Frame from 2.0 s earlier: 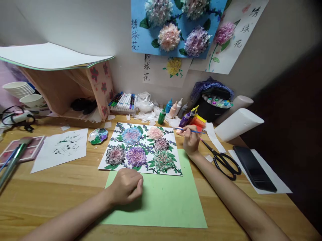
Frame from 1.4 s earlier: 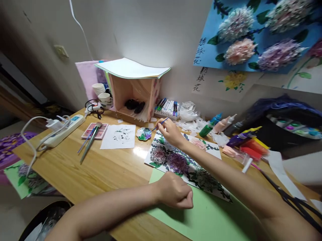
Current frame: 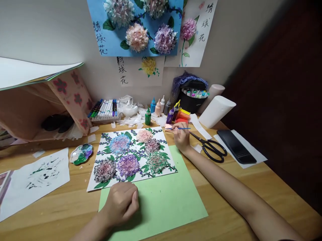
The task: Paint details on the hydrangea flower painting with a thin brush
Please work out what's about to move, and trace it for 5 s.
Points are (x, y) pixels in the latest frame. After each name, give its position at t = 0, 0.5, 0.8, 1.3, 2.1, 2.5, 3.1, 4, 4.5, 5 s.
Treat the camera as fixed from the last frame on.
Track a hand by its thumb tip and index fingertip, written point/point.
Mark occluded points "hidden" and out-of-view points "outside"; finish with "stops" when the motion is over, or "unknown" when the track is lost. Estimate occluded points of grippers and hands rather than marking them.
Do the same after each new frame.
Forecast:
thin blue paintbrush: (178, 129) (178, 128) (177, 128) (176, 129) (149, 132) (88, 144) (138, 129) (198, 164) (199, 165) (202, 163)
left hand: (134, 191)/(132, 206) (134, 191)/(132, 207) (134, 191)/(132, 207) (135, 191)/(132, 206) (137, 197)/(134, 209) (140, 201)/(136, 206) (135, 197)/(133, 207) (171, 192)/(174, 185) (170, 191)/(174, 186) (163, 189)/(163, 192)
right hand: (176, 128)/(172, 132) (175, 128)/(171, 131) (175, 128)/(172, 131) (174, 128)/(170, 131) (144, 133)/(139, 136) (83, 148)/(83, 153) (135, 131)/(130, 133) (192, 165)/(189, 167) (192, 165)/(188, 167) (197, 162)/(192, 165)

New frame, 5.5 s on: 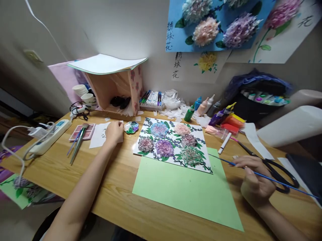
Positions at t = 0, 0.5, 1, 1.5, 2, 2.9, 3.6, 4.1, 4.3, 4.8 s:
thin blue paintbrush: (257, 173) (271, 173) (298, 184) (263, 171) (274, 173) (257, 171) (263, 172) (264, 172) (282, 178) (250, 176)
small flower-shaped paint palette: (131, 127) (131, 127) (194, 127) (216, 140) (210, 134) (211, 130) (211, 135) (215, 143) (213, 140) (208, 133)
left hand: (123, 124)/(122, 126) (126, 124)/(125, 125) (188, 118)/(184, 119) (213, 132)/(210, 133) (207, 126)/(206, 127) (207, 124)/(206, 124) (209, 127)/(207, 128) (212, 134)/(211, 136) (210, 131)/(208, 133) (204, 125)/(204, 125)
right hand: (245, 168)/(238, 169) (255, 166)/(248, 168) (280, 174)/(269, 171) (250, 165)/(242, 162) (259, 167)/(248, 169) (242, 166)/(235, 171) (249, 166)/(240, 170) (250, 165)/(240, 162) (264, 171)/(251, 168) (236, 170)/(229, 173)

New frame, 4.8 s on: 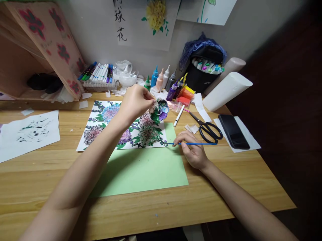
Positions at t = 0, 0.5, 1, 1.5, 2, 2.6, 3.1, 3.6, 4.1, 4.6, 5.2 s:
thin blue paintbrush: (191, 144) (193, 142) (198, 139) (203, 137) (202, 145) (194, 142) (203, 139) (179, 96) (167, 107) (153, 137) (150, 139)
small flower-shaped paint palette: (159, 110) (160, 111) (162, 113) (165, 118) (162, 113) (161, 112) (158, 109) (125, 113) (120, 114) (80, 100) (80, 101)
left hand: (153, 103)/(154, 103) (152, 104)/(155, 103) (156, 105)/(156, 106) (162, 110)/(161, 112) (158, 105)/(157, 107) (157, 105)/(156, 105) (153, 102)/(153, 102) (119, 100)/(119, 103) (113, 102)/(112, 102) (66, 92)/(65, 92) (67, 92)/(65, 91)
right hand: (182, 142)/(177, 146) (183, 140)/(178, 145) (190, 137)/(183, 141) (194, 133)/(185, 133) (194, 141)/(186, 147) (188, 140)/(181, 146) (195, 136)/(186, 142) (165, 93)/(156, 105) (151, 105)/(142, 115) (144, 139)/(140, 145) (142, 141)/(138, 146)

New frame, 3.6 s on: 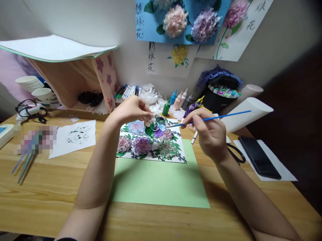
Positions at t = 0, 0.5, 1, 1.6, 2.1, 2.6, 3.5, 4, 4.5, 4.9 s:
thin blue paintbrush: (207, 119) (197, 126) (177, 150) (174, 152) (195, 142) (186, 145) (176, 148) (176, 148) (191, 143) (182, 142)
small flower-shaped paint palette: (155, 127) (151, 127) (122, 114) (123, 115) (135, 123) (151, 135) (140, 126) (140, 126) (143, 129) (151, 136)
left hand: (152, 117)/(151, 118) (147, 117)/(145, 117) (117, 108)/(113, 107) (118, 109)/(114, 107) (132, 115)/(130, 114) (149, 125)/(149, 126) (136, 118)/(136, 117) (138, 119)/(136, 116) (141, 120)/(139, 119) (148, 126)/(148, 128)
right hand: (196, 116)/(186, 124) (183, 124)/(174, 130) (169, 151)/(165, 156) (167, 153)/(163, 157) (183, 140)/(175, 143) (177, 143)/(169, 147) (167, 150)/(166, 157) (167, 150)/(166, 156) (178, 143)/(172, 148) (173, 143)/(166, 144)

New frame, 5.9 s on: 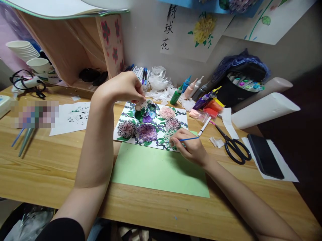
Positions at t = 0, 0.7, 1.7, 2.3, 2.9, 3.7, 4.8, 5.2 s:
thin blue paintbrush: (185, 139) (184, 140) (225, 191) (176, 100) (177, 98) (168, 107) stops
small flower-shaped paint palette: (145, 112) (138, 105) (116, 83) (139, 97) (128, 94) stops
left hand: (144, 102)/(141, 101) (135, 93)/(132, 95) (111, 71)/(108, 74) (136, 85)/(132, 88) (125, 84)/(122, 85) (122, 82)/(121, 84) stops
right hand: (173, 140)/(171, 146) (175, 140)/(172, 146) (172, 164)/(157, 150) (162, 99)/(154, 104) (172, 96)/(167, 105) (161, 110)/(159, 115) stops

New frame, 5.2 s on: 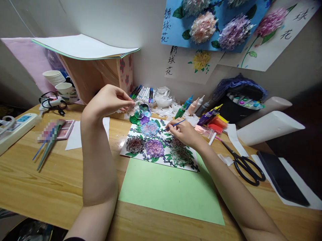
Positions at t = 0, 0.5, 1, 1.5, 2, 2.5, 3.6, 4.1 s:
thin blue paintbrush: (176, 125) (177, 123) (183, 125) (182, 119) (175, 121) (175, 122) (174, 122) (183, 117)
small flower-shaped paint palette: (140, 113) (140, 114) (152, 122) (145, 119) stops
left hand: (137, 105)/(134, 106) (137, 107)/(135, 108) (149, 112)/(147, 113) (143, 111)/(141, 112) (141, 110)/(138, 110) stops
right hand: (169, 126)/(166, 131) (172, 123)/(168, 128) (177, 123)/(172, 128) (177, 117)/(173, 124) (170, 121)/(169, 128) (171, 121)/(169, 129) (169, 121)/(168, 129) (178, 115)/(173, 120)

